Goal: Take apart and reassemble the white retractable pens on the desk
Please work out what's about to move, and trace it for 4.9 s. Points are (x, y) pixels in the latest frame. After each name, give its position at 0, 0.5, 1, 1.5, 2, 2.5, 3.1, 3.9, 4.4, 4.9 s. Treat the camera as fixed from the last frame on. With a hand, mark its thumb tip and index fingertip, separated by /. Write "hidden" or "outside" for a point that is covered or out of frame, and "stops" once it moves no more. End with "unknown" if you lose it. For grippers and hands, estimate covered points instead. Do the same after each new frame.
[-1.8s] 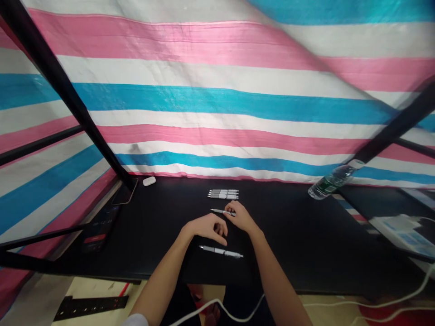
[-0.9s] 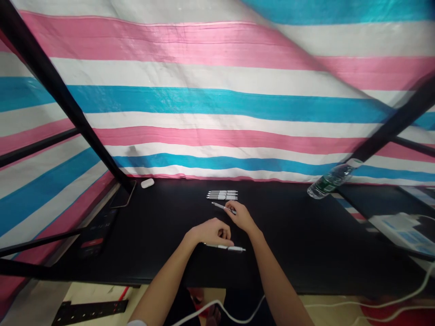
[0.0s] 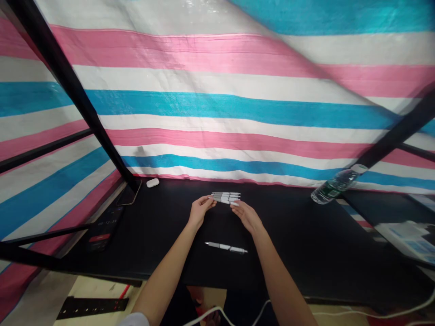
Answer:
grey pen tip section: hidden hidden hidden hidden hidden hidden hidden hidden (216, 198) (205, 196)
right hand: (237, 200)/(234, 201) (238, 199)/(235, 198) (240, 198)/(237, 197) (240, 198)/(238, 198) (241, 198)/(238, 198) (241, 198)/(238, 197) (241, 198)/(238, 198) (236, 201)/(235, 201) (225, 210)/(223, 206) (232, 206)/(230, 202)

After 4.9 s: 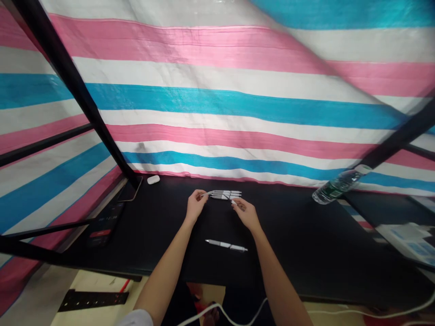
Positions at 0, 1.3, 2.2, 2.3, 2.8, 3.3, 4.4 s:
white retractable pen (main barrel): (235, 205) (232, 207) (245, 201) (245, 201) (244, 200) (247, 201) (248, 200)
grey pen tip section: (206, 194) (212, 204) (212, 203) (212, 203) (212, 203) (209, 197) (204, 194)
thin black pen refill: (226, 197) (222, 207) (227, 214) stops
left hand: (208, 194)/(207, 194) (220, 206)/(222, 207) (219, 214)/(219, 214) (220, 214)/(219, 213) (210, 204)/(214, 202) (209, 193)/(213, 193) (209, 192)/(208, 192)
right hand: (233, 204)/(231, 200) (229, 208)/(225, 205) (241, 198)/(239, 196) (241, 199)/(239, 196) (240, 199)/(239, 197) (251, 193)/(244, 193) (245, 195)/(242, 195)

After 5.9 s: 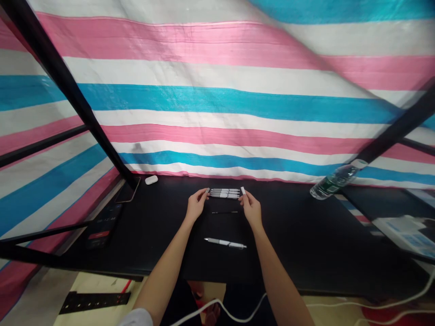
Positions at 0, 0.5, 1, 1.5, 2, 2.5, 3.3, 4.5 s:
white retractable pen (main barrel): (244, 193) (247, 202) (247, 203) (252, 208) stops
grey pen tip section: (205, 192) (201, 198) (202, 198) (197, 200) (197, 200) hidden hidden hidden
thin black pen refill: (225, 212) (225, 212) (225, 212) (222, 212) (223, 202) (223, 197) stops
left hand: (208, 193)/(209, 190) (201, 198)/(203, 197) (202, 197)/(204, 194) (215, 213)/(216, 213) (217, 203)/(217, 204) (216, 197)/(215, 195) (206, 190)/(208, 192) (216, 196)/(215, 195)
right hand: (245, 195)/(241, 191) (248, 202)/(247, 202) (247, 203)/(247, 200) (228, 212)/(227, 211) (229, 202)/(230, 203) (233, 197)/(229, 195) (243, 193)/(240, 193) (235, 196)/(231, 194)

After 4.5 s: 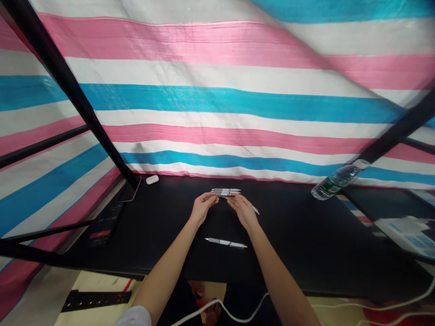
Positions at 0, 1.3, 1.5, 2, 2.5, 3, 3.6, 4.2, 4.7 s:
white retractable pen (main barrel): (256, 209) (256, 209) (256, 209) (256, 209) (256, 209) (247, 202) (243, 193) (248, 193) (248, 193)
grey pen tip section: hidden (204, 192) (206, 192) (208, 193) (214, 196) (206, 191) stops
left hand: (217, 196)/(216, 194) (209, 193)/(207, 191) (210, 193)/(209, 191) (212, 194)/(212, 192) (217, 197)/(218, 195) (209, 191)/(209, 190) stops
right hand: (236, 196)/(232, 194) (241, 193)/(237, 192) (240, 193)/(236, 193) (238, 194)/(234, 194) (229, 199)/(225, 196) (249, 200)/(248, 196) (245, 194)/(246, 195) (248, 192)/(248, 190) (253, 190)/(252, 193)

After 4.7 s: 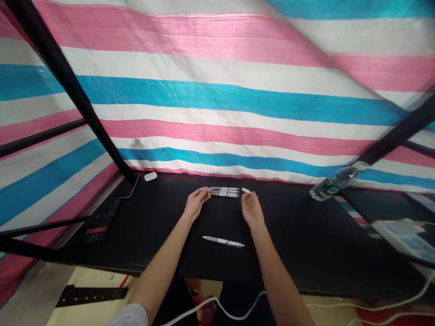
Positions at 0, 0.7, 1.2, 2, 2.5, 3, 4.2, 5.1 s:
white retractable pen (main barrel): (247, 192) (247, 192) (238, 193) (231, 195) stops
left hand: (207, 189)/(208, 188) (207, 188)/(208, 189) (209, 190)/(210, 190) (215, 195)/(216, 192) (215, 194)/(215, 193) (213, 192)/(214, 194) (214, 193)/(213, 196) (216, 195)/(215, 194)
right hand: (252, 189)/(251, 192) (247, 190)/(247, 190) (239, 192)/(237, 191) (232, 195)/(230, 193) stops

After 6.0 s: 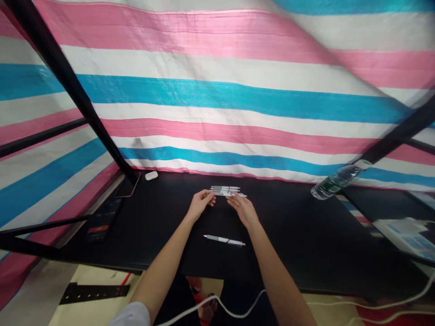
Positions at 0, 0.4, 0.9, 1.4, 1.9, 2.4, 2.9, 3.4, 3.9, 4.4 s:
white retractable pen (main barrel): (231, 194) (235, 192) (248, 197) (248, 198) (245, 199) (229, 200) (226, 200) (225, 200) stops
left hand: (215, 193)/(215, 195) (210, 188)/(212, 189) (207, 187)/(209, 190) (208, 188)/(211, 192) (212, 192)/(215, 196) (222, 202)/(223, 202) (214, 200)/(216, 200) stops
right hand: (235, 193)/(232, 192) (241, 190)/(239, 191) (270, 192)/(259, 194) (267, 192)/(262, 200) (266, 192)/(259, 200) (241, 192)/(239, 197) (234, 201)/(233, 200) (236, 201)/(235, 200) (237, 201)/(237, 202) (235, 202)/(233, 202)

